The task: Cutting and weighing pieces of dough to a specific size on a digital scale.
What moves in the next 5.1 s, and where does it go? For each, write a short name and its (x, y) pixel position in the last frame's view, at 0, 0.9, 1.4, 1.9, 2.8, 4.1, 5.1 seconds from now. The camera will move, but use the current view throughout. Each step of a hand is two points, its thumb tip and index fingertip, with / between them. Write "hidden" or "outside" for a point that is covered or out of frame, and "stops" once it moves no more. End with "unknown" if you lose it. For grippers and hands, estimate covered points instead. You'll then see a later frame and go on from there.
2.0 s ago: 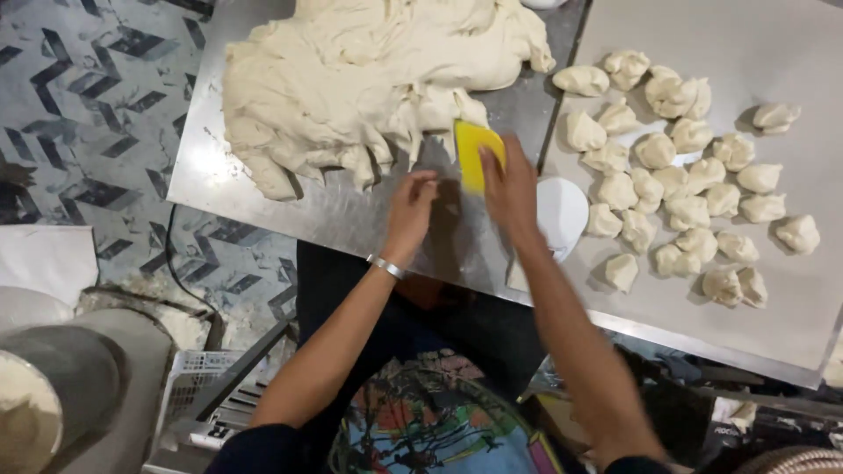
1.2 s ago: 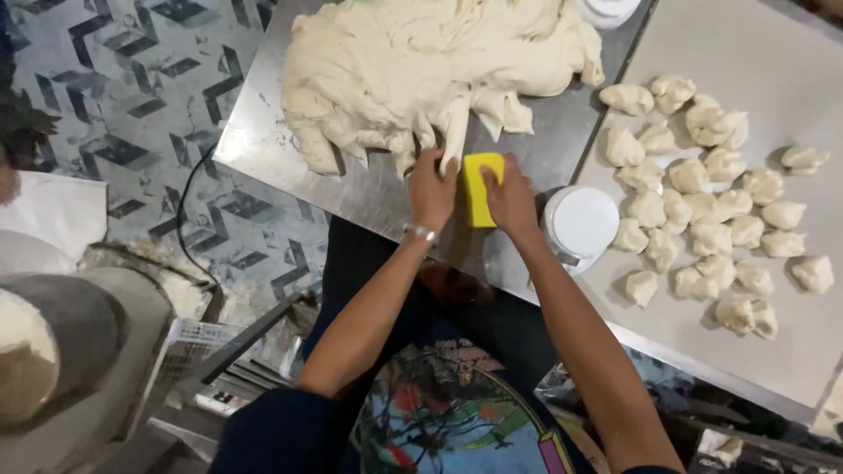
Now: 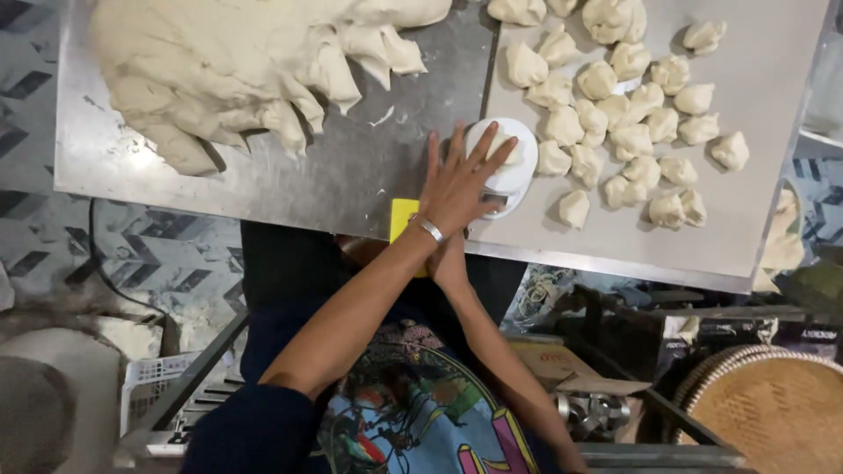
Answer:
yellow dough scraper: (406, 226) (419, 237) (366, 191) (280, 141) (390, 256) (574, 225) (286, 93)
small dough piece: (507, 151) (506, 149) (506, 149) (506, 149) (506, 149) (515, 125) (640, 225)
left hand: (507, 190)/(515, 138) (290, 159)/(277, 148) (287, 160)/(275, 153) (279, 167)/(267, 158) (427, 172)/(441, 143) (550, 142)/(545, 107) (281, 179)/(275, 165)
right hand: (417, 230)/(425, 205) (424, 217)/(432, 223) (368, 183)/(381, 174) (289, 150)/(293, 130) (393, 218)/(407, 209) (601, 212)/(587, 201) (305, 104)/(299, 84)

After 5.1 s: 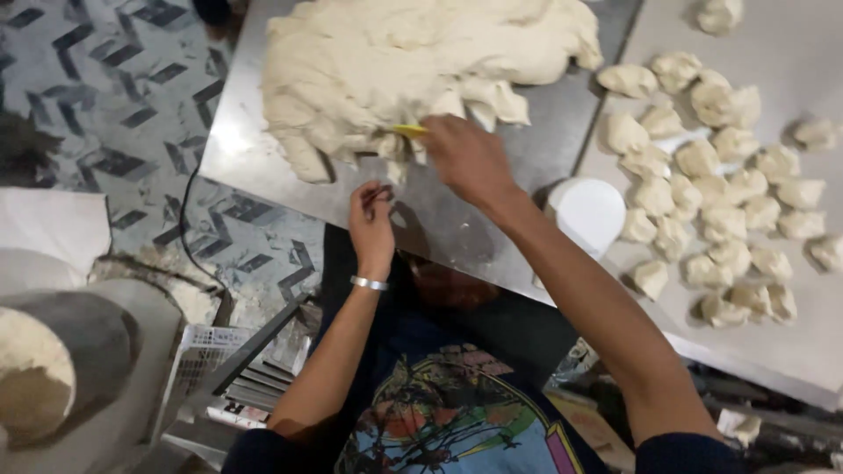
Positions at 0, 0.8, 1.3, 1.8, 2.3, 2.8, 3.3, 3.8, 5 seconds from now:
yellow dough scraper: (412, 129) (408, 189) (367, 150) (455, 244) (659, 293) (556, 297) (570, 326) (570, 328) (441, 237)
small dough piece: hidden (380, 162) (383, 179) (417, 207) (619, 214) (596, 218) stops
left hand: (380, 199)/(378, 185) (384, 174)/(370, 170) (378, 197)/(367, 178) (425, 219)/(396, 177) (616, 258)/(647, 217) (466, 262)/(464, 247) (529, 234)/(529, 223) (540, 226)/(551, 202) (417, 212)/(415, 204)
right hand: (427, 141)/(425, 123) (397, 168)/(413, 160) (381, 153)/(384, 146) (448, 230)/(452, 218) (693, 290)/(678, 270) (580, 282)/(576, 269) (597, 318)/(593, 305) (597, 319)/(594, 304) (435, 221)/(455, 209)

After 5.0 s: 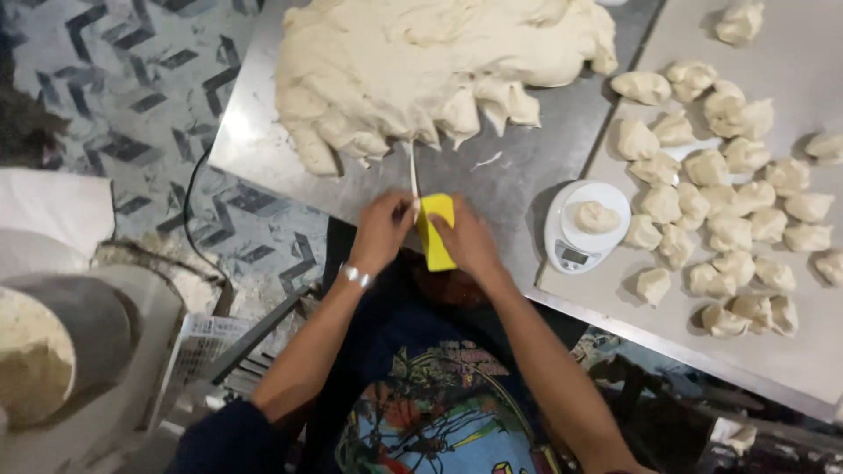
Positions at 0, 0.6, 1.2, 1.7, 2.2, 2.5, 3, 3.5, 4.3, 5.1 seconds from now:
yellow dough scraper: (439, 232) (450, 261) (459, 277) (479, 289) (608, 313) (686, 293) (713, 174) (437, 92) (394, 137) (459, 240)
small dough piece: (595, 217) (595, 217) (595, 217) (595, 217) (610, 195) (686, 217) (816, 256) stops
small dough piece: hidden hidden hidden hidden hidden hidden hidden hidden (413, 182) (534, 197)
left hand: (416, 208)/(413, 199) (595, 236)/(605, 206) (402, 199)/(409, 193) (556, 203)/(562, 179) (635, 207)/(642, 167) (633, 274)/(640, 222) (442, 220)/(447, 212) (436, 180)/(436, 166) (406, 176)/(396, 155) (580, 231)/(607, 192)
right hand: (433, 216)/(453, 204) (463, 265)/(470, 254) (469, 259)/(473, 258) (490, 274)/(485, 271) (636, 302)/(622, 283) (724, 304)/(710, 279) (729, 197)/(740, 174) (437, 105)/(448, 93) (404, 145)/(406, 134) (464, 228)/(480, 230)

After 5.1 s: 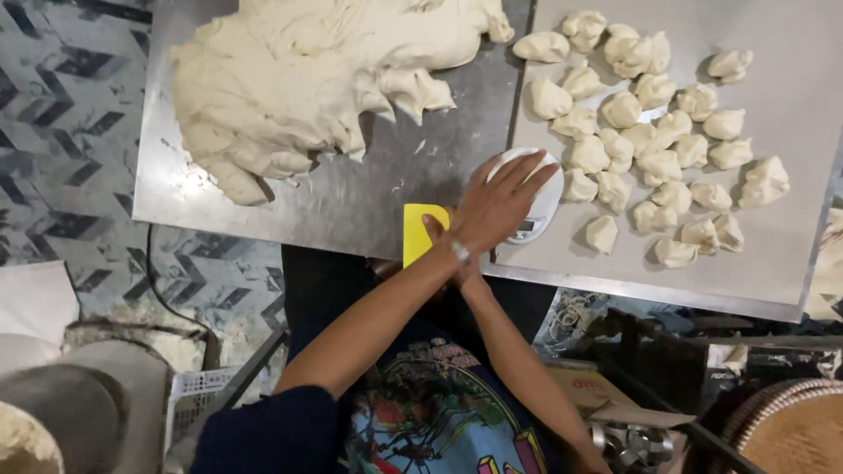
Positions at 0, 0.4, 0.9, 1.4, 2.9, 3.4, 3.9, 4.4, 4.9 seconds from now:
yellow dough scraper: (423, 233) (442, 232) (440, 231) (445, 222) (440, 224) (446, 240) (457, 241) (453, 236) (464, 272)
small dough piece: (485, 179) (551, 178) (551, 178) (551, 178) (551, 178) (551, 178) (551, 178) (569, 185) (607, 92)
left hand: (533, 207)/(550, 164) (400, 156)/(384, 141) (377, 134)/(360, 131) (365, 132)/(351, 125) (579, 184)/(594, 160) (373, 187)/(372, 164) (411, 179)/(413, 164) (580, 208)/(596, 165) (613, 78)/(617, 86)
right hand: (426, 221)/(442, 220) (448, 212)/(456, 211) (447, 214)/(455, 213) (452, 202)/(457, 201) (443, 212)/(456, 205) (451, 221)/(459, 213) (470, 220)/(470, 217) (472, 234)/(478, 218) (479, 233)/(483, 212)

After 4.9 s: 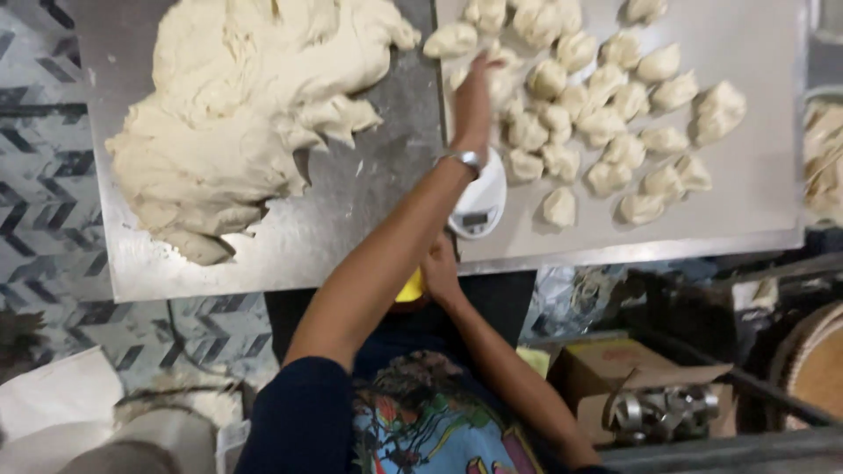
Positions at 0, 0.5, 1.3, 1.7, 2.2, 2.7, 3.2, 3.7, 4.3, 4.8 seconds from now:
yellow dough scraper: (411, 284) (415, 281) (412, 230) (121, 249) (201, 248) (170, 247) (372, 270) (404, 275) (397, 267) (407, 271)
white digital scale: (476, 194) (458, 190) (387, 182) (372, 174) stops
small dough piece: (499, 68) (584, 18) stops
small dough piece: hidden hidden hidden hidden (158, 265) (161, 279) (304, 208) (344, 161) stops
left hand: (483, 57)/(501, 61) (485, 220)/(494, 153) (397, 215)/(379, 148) (172, 272)/(149, 271) (184, 262)/(147, 254) (207, 287)/(151, 270) (327, 222)/(300, 184) (301, 198)/(264, 172) (196, 202)/(163, 215) (303, 222)/(282, 209)
right hand: (414, 243)/(414, 221) (425, 249)/(421, 245) (418, 212)/(418, 201) (140, 240)/(133, 228) (193, 251)/(193, 227) (162, 245)/(164, 224) (366, 251)/(369, 247) (412, 256)/(414, 253) (403, 250)/(405, 249) (408, 255)/(412, 252)

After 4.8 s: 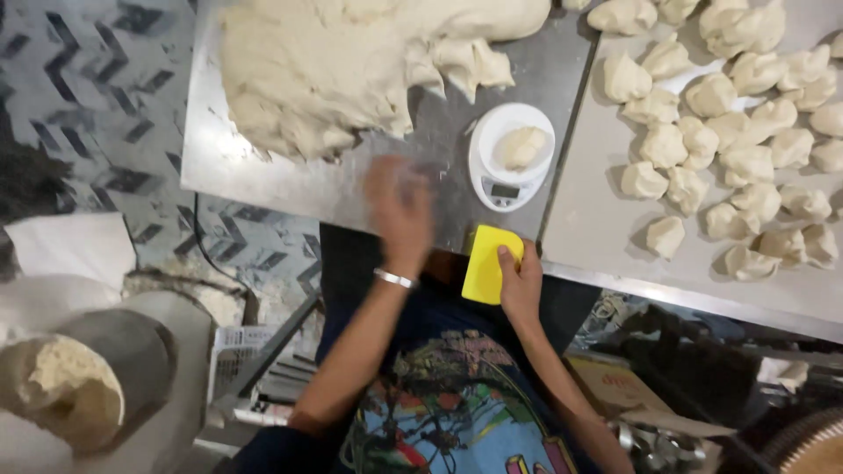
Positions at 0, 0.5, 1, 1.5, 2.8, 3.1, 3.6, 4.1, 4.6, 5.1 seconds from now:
yellow dough scraper: (491, 265) (475, 250) (492, 228) (280, 122) (367, 222) (421, 267) (444, 256) (446, 256) (448, 258) (456, 259)
small dough piece: (520, 146) (585, 144) (588, 227) stops
small dough piece: hidden hidden hidden hidden (328, 219) (448, 153) (504, 127) (504, 127) (504, 127) (529, 102)
left hand: (422, 182)/(407, 162) (589, 159)/(593, 129) (511, 235)/(504, 189) (298, 170)/(283, 157) (343, 230)/(312, 206) (465, 175)/(454, 131) (345, 151)/(302, 129) (299, 138)/(273, 135) (316, 175)/(278, 160) (555, 108)/(540, 75)
right hand: (501, 250)/(503, 247) (489, 252)/(493, 246) (477, 249)/(491, 218) (310, 130)/(301, 120) (351, 211)/(359, 180) (427, 238)/(432, 216) (446, 242)/(452, 237) (451, 240)/(457, 238) (452, 241)/(457, 238) (460, 243)/(468, 239)

